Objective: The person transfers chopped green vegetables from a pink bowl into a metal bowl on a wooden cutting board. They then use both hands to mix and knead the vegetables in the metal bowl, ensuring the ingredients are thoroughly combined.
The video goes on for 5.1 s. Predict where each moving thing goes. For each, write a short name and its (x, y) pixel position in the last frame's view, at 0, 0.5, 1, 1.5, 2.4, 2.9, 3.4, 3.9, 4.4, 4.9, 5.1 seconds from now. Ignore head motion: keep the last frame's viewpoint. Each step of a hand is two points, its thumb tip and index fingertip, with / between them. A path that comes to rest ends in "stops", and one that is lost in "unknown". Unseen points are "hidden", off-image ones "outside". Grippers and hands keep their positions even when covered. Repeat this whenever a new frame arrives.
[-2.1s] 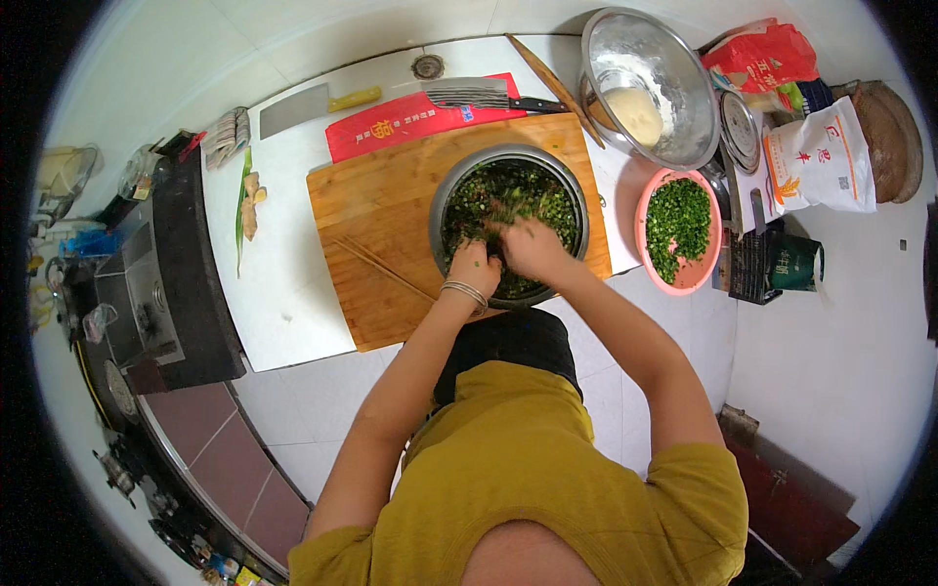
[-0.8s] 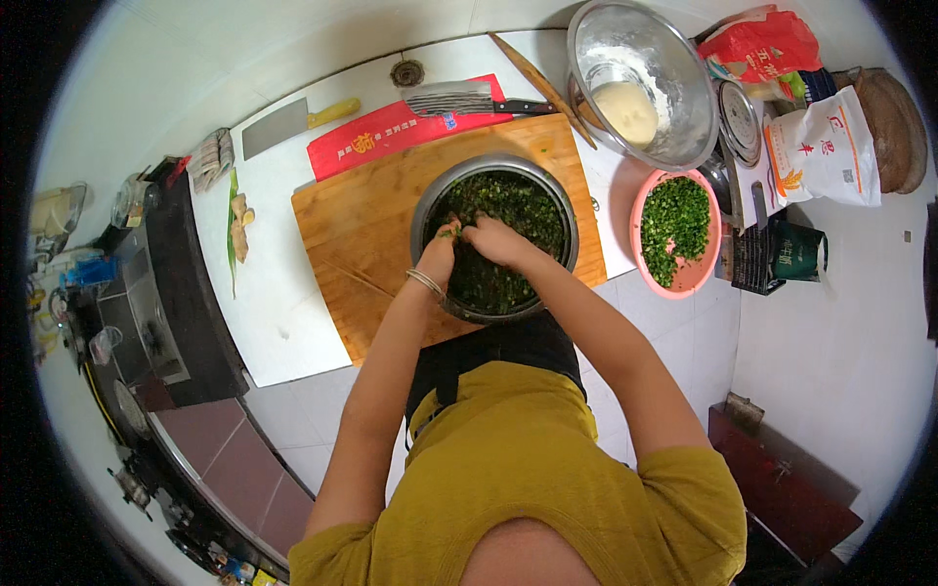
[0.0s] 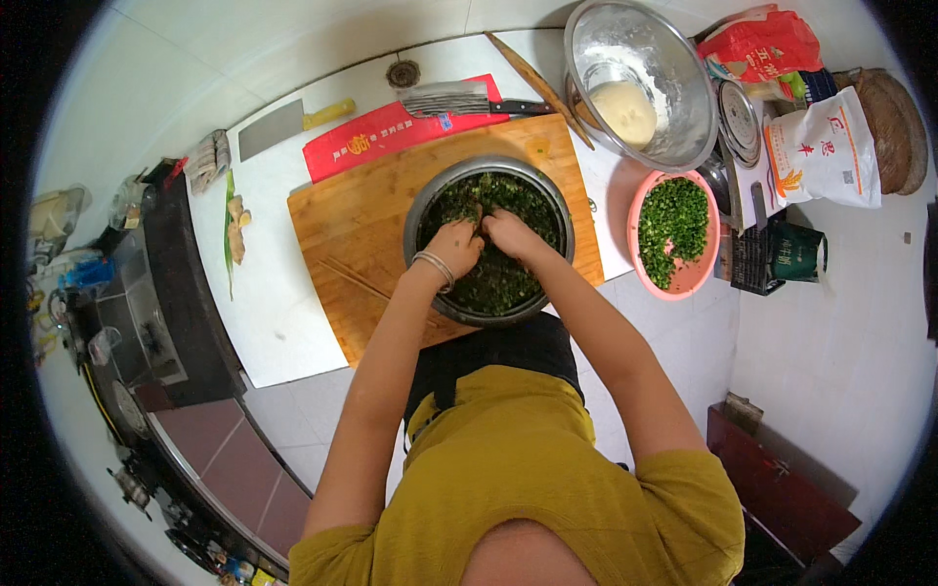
left hand: (478, 240)/(469, 239) (464, 257)/(454, 248) (453, 246)/(444, 243) (491, 221)/(480, 218) (478, 246)/(459, 236) (447, 236)/(452, 228) (450, 249)/(456, 236) (482, 265)/(471, 257) (455, 243)/(468, 235) (440, 252)/(446, 242) (454, 260)/(459, 254)
right hand: (484, 230)/(489, 229) (476, 227)/(479, 221) (473, 223)/(484, 219) (503, 259)/(504, 252) (488, 185)/(498, 191) (461, 278)/(468, 256) (473, 267)/(476, 254) (509, 225)/(524, 219) (480, 240)/(485, 211) (450, 267)/(460, 258) (495, 241)/(502, 235)

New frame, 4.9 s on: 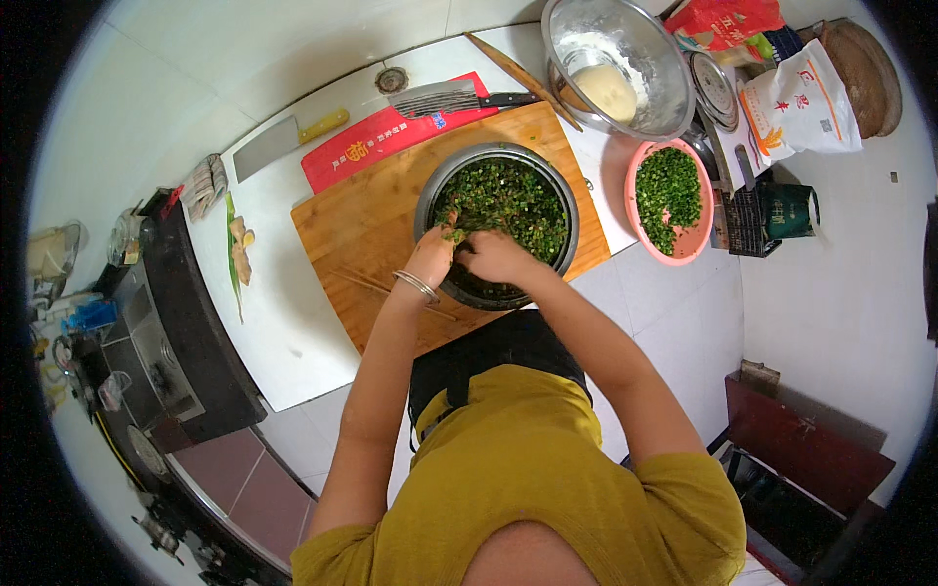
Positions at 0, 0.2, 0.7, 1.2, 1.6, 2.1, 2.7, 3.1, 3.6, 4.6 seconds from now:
left hand: (450, 243)/(454, 234) (466, 248)/(470, 242) (486, 242)/(473, 244) (453, 237)/(460, 228) (447, 247)/(450, 236) (479, 232)/(470, 233) (466, 221)/(466, 221) (442, 222)/(455, 217) (459, 242)/(456, 236) (449, 220)/(445, 215)
right hand: (463, 255)/(470, 247) (505, 221)/(510, 217) (504, 200)/(515, 197) (485, 231)/(492, 228) (458, 265)/(475, 265) (534, 227)/(536, 213) (487, 193)/(494, 183) (481, 277)/(486, 276) (486, 195)/(493, 194) (475, 267)/(485, 262)

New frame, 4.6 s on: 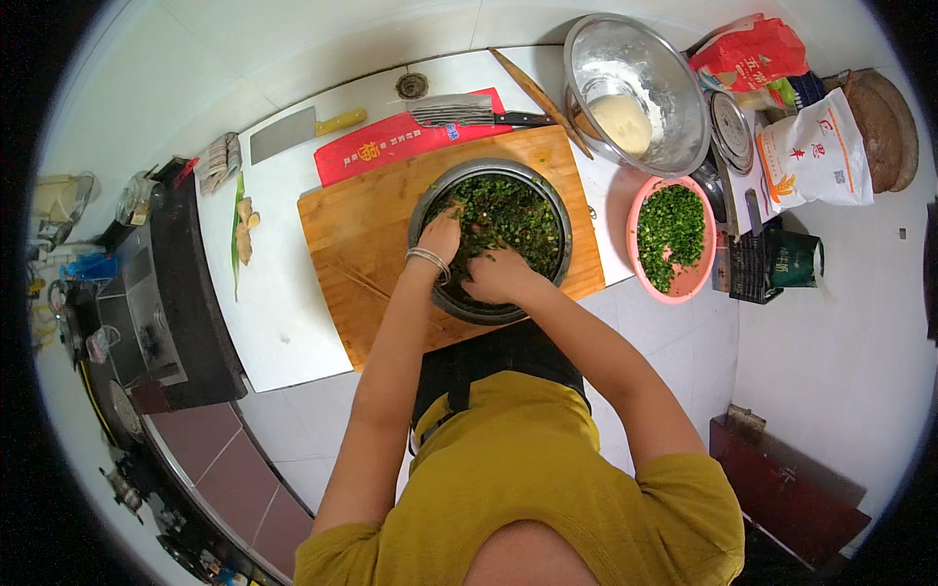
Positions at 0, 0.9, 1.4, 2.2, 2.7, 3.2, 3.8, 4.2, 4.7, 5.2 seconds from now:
chopped green vegetable mixture: (498, 229) (494, 231) (494, 240) (493, 247) (495, 233) (494, 246) (500, 249) (500, 234) stops
left hand: (451, 231)/(448, 226) (451, 234)/(454, 222) (485, 236)/(475, 240) (452, 225)/(455, 227) (450, 227)/(457, 229) (486, 226)/(477, 223) (464, 218)/(459, 232) (471, 230)/(455, 237) (486, 286)/(483, 275) (460, 254)/(463, 246)
right hand: (469, 281)/(480, 277) (466, 240)/(479, 243) (515, 233)/(524, 235) (498, 208)/(504, 214) (446, 283)/(463, 278) (511, 214)/(513, 201) (484, 190)/(481, 198) (491, 285)/(501, 281) (517, 259)/(521, 256) (483, 257)/(496, 250)

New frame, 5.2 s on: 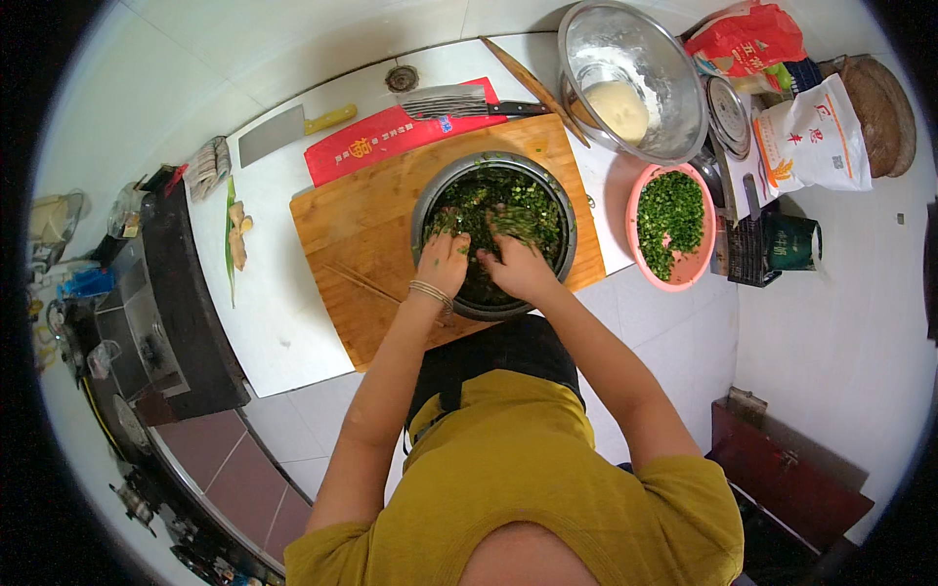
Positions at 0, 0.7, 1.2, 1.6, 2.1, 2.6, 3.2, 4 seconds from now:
chopped green vegetable mixture: (494, 223) (497, 241) (496, 231) (496, 241) (495, 238) (499, 227) (495, 236) (502, 241)
left hand: (459, 250)/(461, 242) (460, 237)/(461, 226) (472, 225)/(468, 215) (461, 218)/(464, 208) (450, 198)/(460, 195) (454, 234)/(458, 220) (470, 256)/(474, 239) (463, 198)/(480, 201)
right hand: (482, 252)/(495, 244) (467, 205)/(471, 210) (516, 207)/(532, 202) (508, 184)/(504, 193) (492, 225)/(499, 217) (454, 269)/(463, 266) (508, 203)/(513, 202) (493, 258)/(494, 233)

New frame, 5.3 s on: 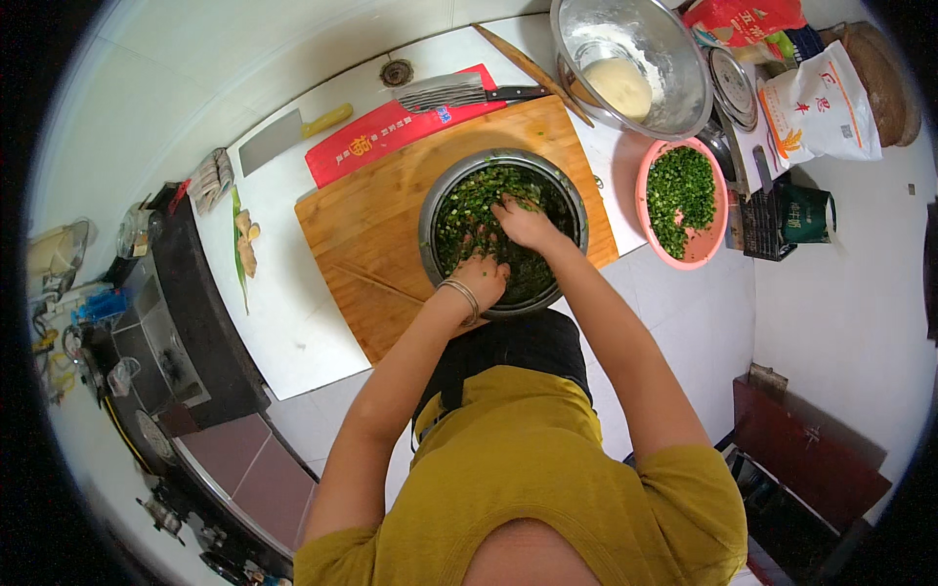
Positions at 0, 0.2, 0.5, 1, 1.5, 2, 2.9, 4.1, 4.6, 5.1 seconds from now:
left hand: (494, 269)/(491, 263) (493, 239)/(478, 238) (489, 247)/(476, 242) (464, 212)/(467, 212) (493, 213)/(476, 227) (466, 219)/(469, 208) (456, 203)/(462, 192) (452, 207)/(462, 202) (497, 241)/(487, 233) (485, 228)/(475, 216)
right hand: (494, 221)/(490, 205) (491, 201)/(489, 191) (542, 212)/(538, 191) (473, 271)/(476, 248) (505, 225)/(519, 208) (487, 266)/(488, 249) (511, 187)/(501, 197) (450, 263)/(450, 253) (522, 274)/(519, 250) (512, 235)/(511, 220)

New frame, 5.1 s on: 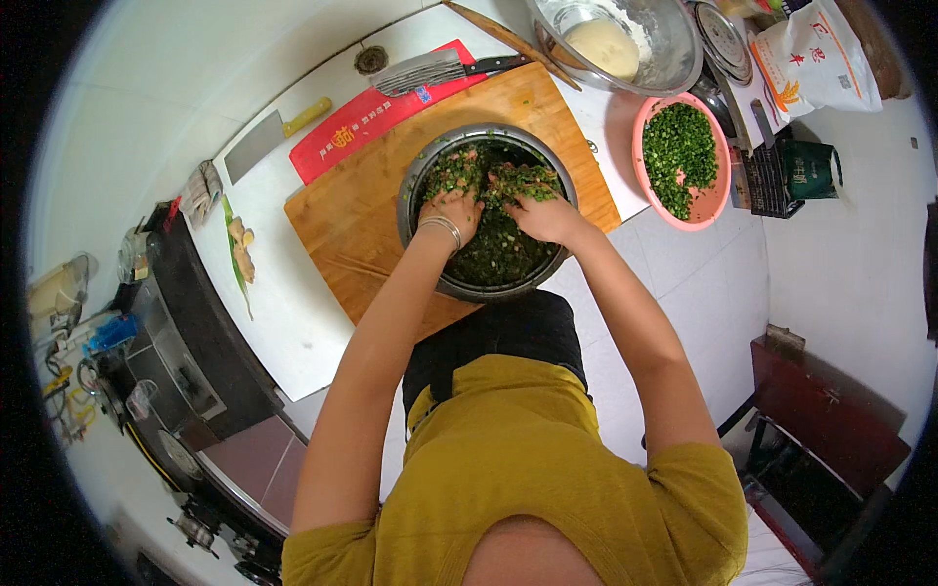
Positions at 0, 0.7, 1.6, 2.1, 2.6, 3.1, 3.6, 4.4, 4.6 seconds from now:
left hand: (478, 205)/(467, 194) (484, 227)/(462, 212) (469, 218)/(449, 209) (467, 219)/(450, 208) (467, 224)/(450, 208) (476, 222)/(451, 209) (493, 232)/(465, 212) (506, 243)/(499, 215) (502, 237)/(497, 200)
right hand: (504, 209)/(502, 193) (510, 210)/(497, 179) (574, 269)/(523, 224) (520, 257)/(488, 216) (542, 286)/(500, 248) (517, 215)/(491, 186) (563, 239)/(512, 205) (533, 203)/(516, 192) (531, 207)/(520, 194)

